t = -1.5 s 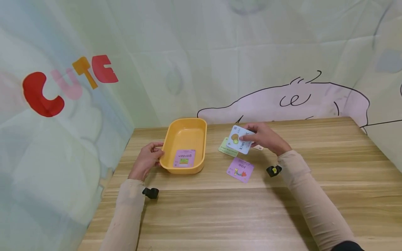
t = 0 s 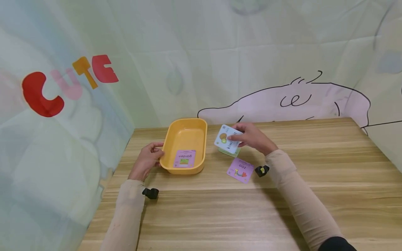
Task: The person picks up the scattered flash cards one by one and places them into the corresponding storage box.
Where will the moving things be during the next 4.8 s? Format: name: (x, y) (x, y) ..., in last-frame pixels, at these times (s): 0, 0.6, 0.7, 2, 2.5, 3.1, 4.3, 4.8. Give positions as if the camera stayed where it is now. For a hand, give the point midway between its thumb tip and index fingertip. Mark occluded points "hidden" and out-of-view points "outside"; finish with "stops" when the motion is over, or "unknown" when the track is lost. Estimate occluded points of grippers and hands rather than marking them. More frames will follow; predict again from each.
light blue kiwi fruit flash card: (228, 139) (222, 139) (222, 140) (205, 141) (198, 143) (193, 145) (190, 142) (188, 144)
right hand: (221, 137) (215, 137) (214, 137) (198, 140) (191, 141) (187, 143) (184, 141) (181, 141)

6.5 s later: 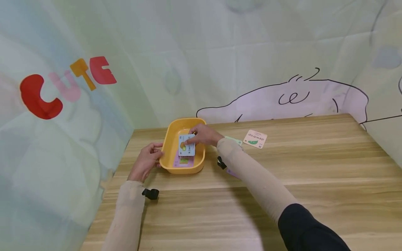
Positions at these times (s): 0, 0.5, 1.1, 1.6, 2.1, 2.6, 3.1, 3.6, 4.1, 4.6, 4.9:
light blue kiwi fruit flash card: (187, 145) (183, 155) (180, 159) stops
right hand: (181, 142) (180, 142) (181, 142) (181, 141) (181, 140) (187, 140) (190, 140) (195, 140) (204, 139) (214, 138) (219, 137)

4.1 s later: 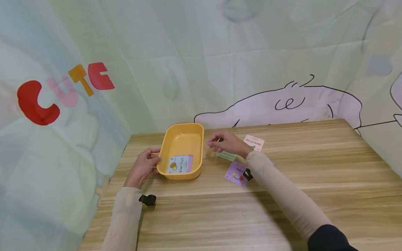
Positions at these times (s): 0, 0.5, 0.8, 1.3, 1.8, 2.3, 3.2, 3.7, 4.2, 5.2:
right hand: (202, 144) (212, 143) (217, 141) (222, 140) (228, 138) (235, 135) (238, 137) (239, 139) stops

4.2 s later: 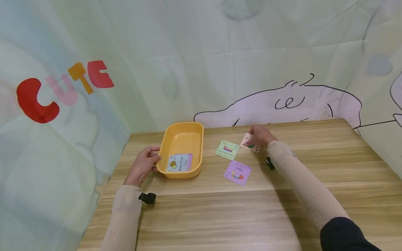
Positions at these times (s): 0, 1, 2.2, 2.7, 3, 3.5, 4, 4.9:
right hand: (239, 139) (240, 140) (240, 138) (242, 136) (242, 135) (244, 135) (246, 135) (248, 134)

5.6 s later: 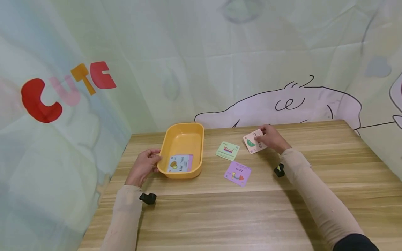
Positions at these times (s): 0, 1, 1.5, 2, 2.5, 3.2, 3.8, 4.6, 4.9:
pale pink dewdrop flash card: (255, 142) (254, 141) (253, 142) (253, 142) (253, 142) (252, 142) (249, 142) (244, 141) (240, 141)
right hand: (248, 135) (247, 137) (246, 138) (246, 138) (246, 138) (244, 138) (242, 138) (236, 136) (234, 136)

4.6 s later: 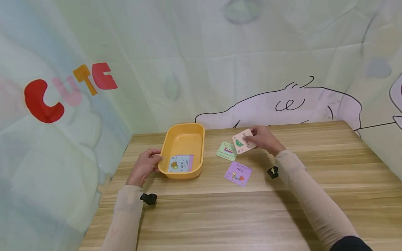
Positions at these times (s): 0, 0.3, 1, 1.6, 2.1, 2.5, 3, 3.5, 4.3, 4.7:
pale pink dewdrop flash card: (244, 142) (240, 142) (235, 142) (228, 142) (222, 143) (218, 145) (213, 147) (211, 148) (207, 149) (205, 150)
right hand: (237, 137) (234, 137) (228, 137) (221, 136) (214, 138) (210, 139) (206, 141) (204, 143) (199, 144) (198, 145)

